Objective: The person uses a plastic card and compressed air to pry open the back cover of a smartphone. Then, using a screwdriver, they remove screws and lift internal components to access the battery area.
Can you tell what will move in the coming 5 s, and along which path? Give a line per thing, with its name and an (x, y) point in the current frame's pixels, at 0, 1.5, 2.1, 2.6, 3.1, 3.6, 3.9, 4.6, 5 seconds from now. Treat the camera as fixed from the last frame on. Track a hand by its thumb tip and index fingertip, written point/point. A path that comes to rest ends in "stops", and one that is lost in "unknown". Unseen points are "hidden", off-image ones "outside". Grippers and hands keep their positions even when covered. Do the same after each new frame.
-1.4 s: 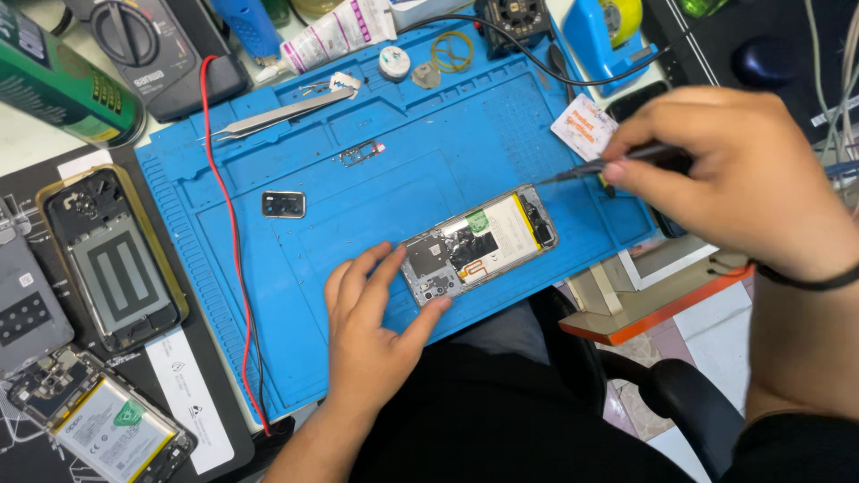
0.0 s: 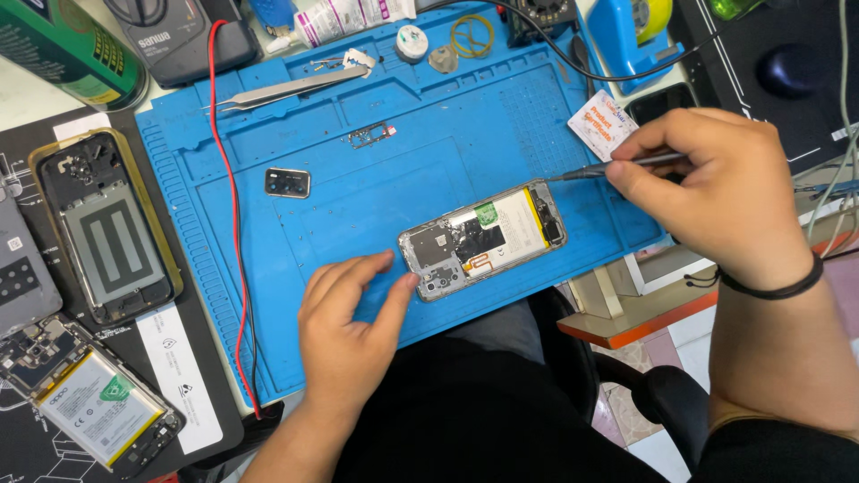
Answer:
metal precision screwdriver: (620, 166) (634, 188) (636, 190) (638, 191) (634, 211) (633, 213) (630, 213) (592, 265) (592, 263)
left hand: (411, 278)/(388, 254) (431, 285)/(405, 248) (441, 303)/(391, 227) (442, 299)/(397, 231) (441, 300)/(398, 230) (441, 300)/(398, 233) (441, 301)/(401, 233) (442, 300)/(405, 237) (520, 282)/(516, 218)
right hand: (615, 170)/(625, 156) (619, 188)/(630, 176) (591, 197)/(605, 179) (636, 209)/(640, 185) (631, 216)/(643, 201) (625, 218)/(637, 205) (613, 215)/(626, 205) (584, 279)/(614, 289) (587, 266)/(603, 260)

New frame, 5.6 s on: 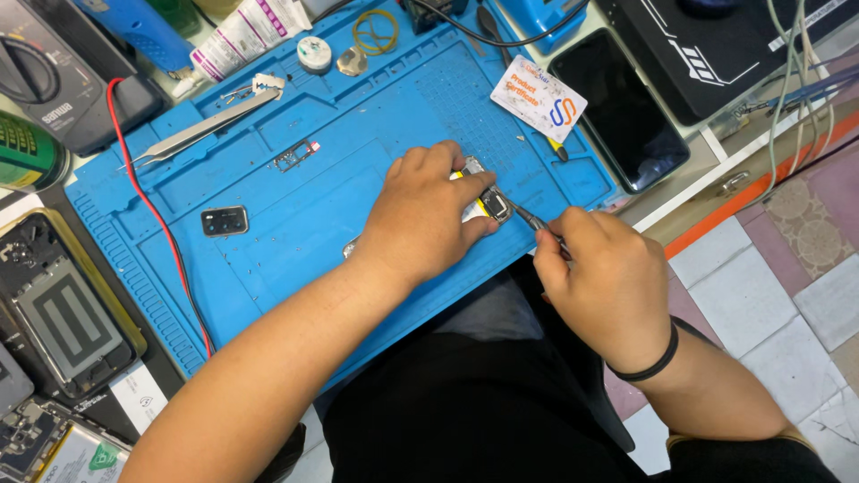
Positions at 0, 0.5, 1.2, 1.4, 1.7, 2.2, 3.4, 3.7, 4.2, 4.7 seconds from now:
metal precision screwdriver: (548, 232) (518, 248) (554, 236) (556, 225) (556, 208) (533, 159) (573, 159) (525, 164) (492, 136) (492, 136)
left hand: (493, 232)/(493, 180) (496, 234)/(502, 191) (465, 167)/(453, 161) (362, 176)/(362, 169) (291, 201)/(286, 160) (483, 239)/(457, 156) (308, 222)/(286, 220) (264, 212)/(258, 200) (373, 394)/(334, 328) (388, 351)/(267, 281)
right hand: (541, 233)/(559, 236) (510, 256)/(525, 263) (551, 238)/(563, 238) (551, 227)/(564, 226) (548, 207)/(561, 207) (522, 160)/(506, 142) (561, 171)/(564, 148) (526, 171)/(523, 151) (487, 240)/(458, 176) (485, 266)/(434, 193)

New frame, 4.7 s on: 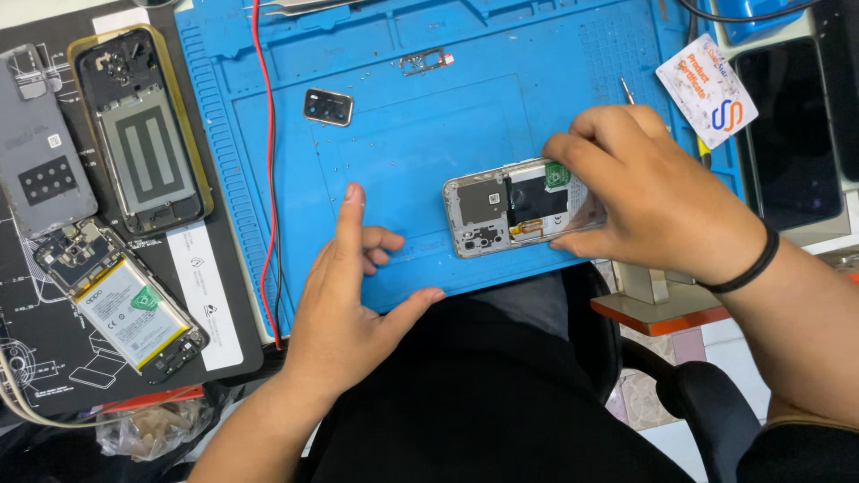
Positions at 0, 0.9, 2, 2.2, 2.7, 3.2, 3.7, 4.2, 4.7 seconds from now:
smartphone with back cover removed: (526, 207) (542, 192) (527, 198) stops
metal precision screwdriver: (636, 115) (636, 115) (571, 203) (516, 231) (481, 231) (468, 234) (465, 239) (462, 246) (545, 226)
left hand: (437, 299)/(350, 186) (451, 262)/(347, 162) (457, 255)/(398, 173) (462, 252)/(401, 170) (466, 254)/(406, 170) (468, 254)/(412, 170) (463, 253)/(409, 168) (464, 254)/(409, 171) (447, 256)/(442, 248)
right hand: (561, 250)/(544, 157) (568, 240)/(591, 134) (605, 222)/(601, 192) (538, 246)/(534, 226) (511, 240)/(531, 240) (506, 242)/(530, 241) (484, 246)/(442, 231) (524, 256)/(492, 234) (562, 235)/(561, 212)

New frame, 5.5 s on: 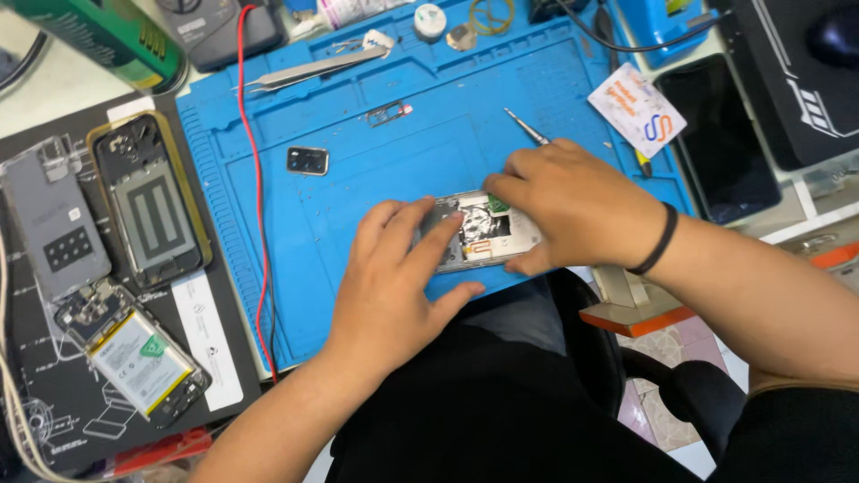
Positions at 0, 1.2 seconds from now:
smartphone with back cover removed: (476, 231) (376, 194)
left hand: (472, 291)/(454, 219) (398, 237)/(379, 165)
right hand: (513, 268)/(487, 186) (458, 296)/(458, 280)

